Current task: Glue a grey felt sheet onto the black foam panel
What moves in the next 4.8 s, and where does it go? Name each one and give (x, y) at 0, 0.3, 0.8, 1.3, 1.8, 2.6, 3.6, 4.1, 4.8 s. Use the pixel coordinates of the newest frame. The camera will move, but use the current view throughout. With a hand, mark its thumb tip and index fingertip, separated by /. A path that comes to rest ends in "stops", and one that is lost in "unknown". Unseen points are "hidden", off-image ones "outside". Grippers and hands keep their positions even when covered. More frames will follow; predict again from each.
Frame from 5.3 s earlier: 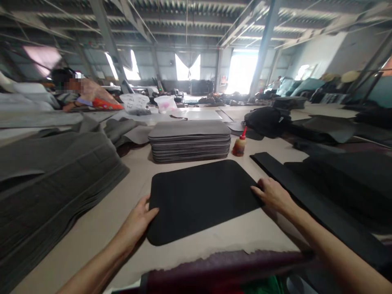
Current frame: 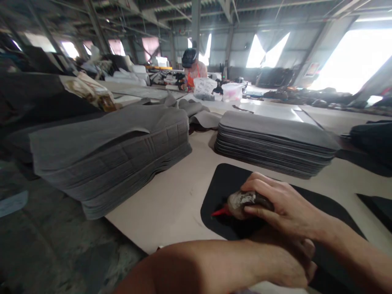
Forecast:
glue bottle with red nozzle: (244, 204) (243, 187) (245, 164) (247, 200) (246, 165) hidden hidden hidden outside
right hand: (248, 206)/(245, 197) (246, 187)/(245, 180) (246, 163)/(246, 156) (247, 199)/(247, 191) (246, 165)/(247, 159) unknown

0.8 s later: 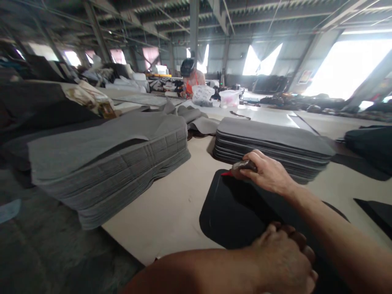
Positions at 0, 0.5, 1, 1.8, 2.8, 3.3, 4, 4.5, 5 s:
glue bottle with red nozzle: (243, 170) (246, 208) (244, 171) hidden hidden hidden outside outside (275, 244)
left hand: (321, 275)/(305, 258) (319, 275)/(306, 262) (321, 275)/(305, 259) (319, 274)/(313, 258) (315, 271)/(314, 252) (316, 270)/(314, 250) (272, 233)/(266, 212) (243, 206)/(258, 205) (238, 203)/(253, 195)
right hand: (244, 170)/(244, 163) (245, 207)/(245, 198) (244, 171)/(244, 165) unknown

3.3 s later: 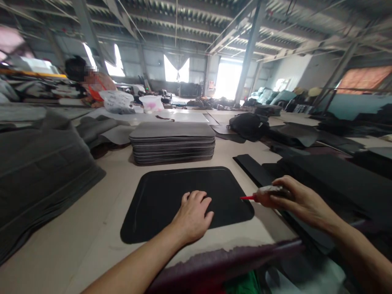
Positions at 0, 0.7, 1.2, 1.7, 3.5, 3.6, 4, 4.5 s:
glue bottle with red nozzle: hidden (273, 216) (235, 216) (168, 214) (247, 150) (242, 150) (227, 152) (228, 152)
left hand: (213, 212)/(213, 200) (188, 205)/(185, 193) (166, 197)/(180, 191) (162, 198)/(176, 185) (172, 209)/(172, 192) (171, 212)/(172, 194) stops

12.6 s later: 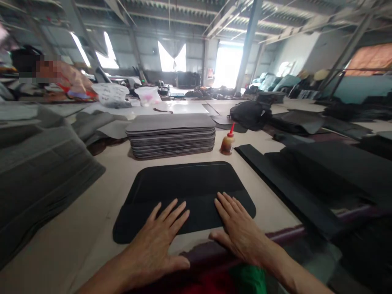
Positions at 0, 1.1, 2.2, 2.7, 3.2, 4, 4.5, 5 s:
glue bottle with red nozzle: (228, 143) (228, 143) (228, 143) (225, 146) (221, 149) (146, 215) (136, 217) (132, 215)
right hand: (210, 234)/(215, 201) (255, 218)/(253, 202) (235, 157)/(239, 151) unknown

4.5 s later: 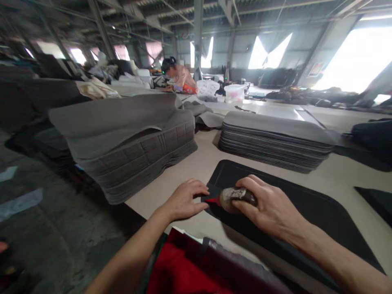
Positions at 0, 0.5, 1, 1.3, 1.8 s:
glue bottle with red nozzle: (234, 199) (233, 196) (232, 195) (243, 198) (268, 206)
right hand: (238, 199)/(236, 193) (238, 194)/(235, 189) (236, 193)/(234, 187) (248, 195)/(246, 189) (270, 202)/(271, 199)

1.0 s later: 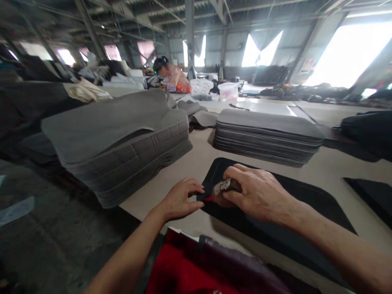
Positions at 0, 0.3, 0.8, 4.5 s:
glue bottle with red nozzle: (225, 192) (236, 194) (260, 201) hidden
left hand: (201, 204)/(206, 195) (202, 204)/(206, 196) (203, 203)/(206, 195) (143, 168)/(146, 167)
right hand: (230, 190)/(228, 185) (241, 191)/(239, 186) (262, 197)/(263, 194) unknown

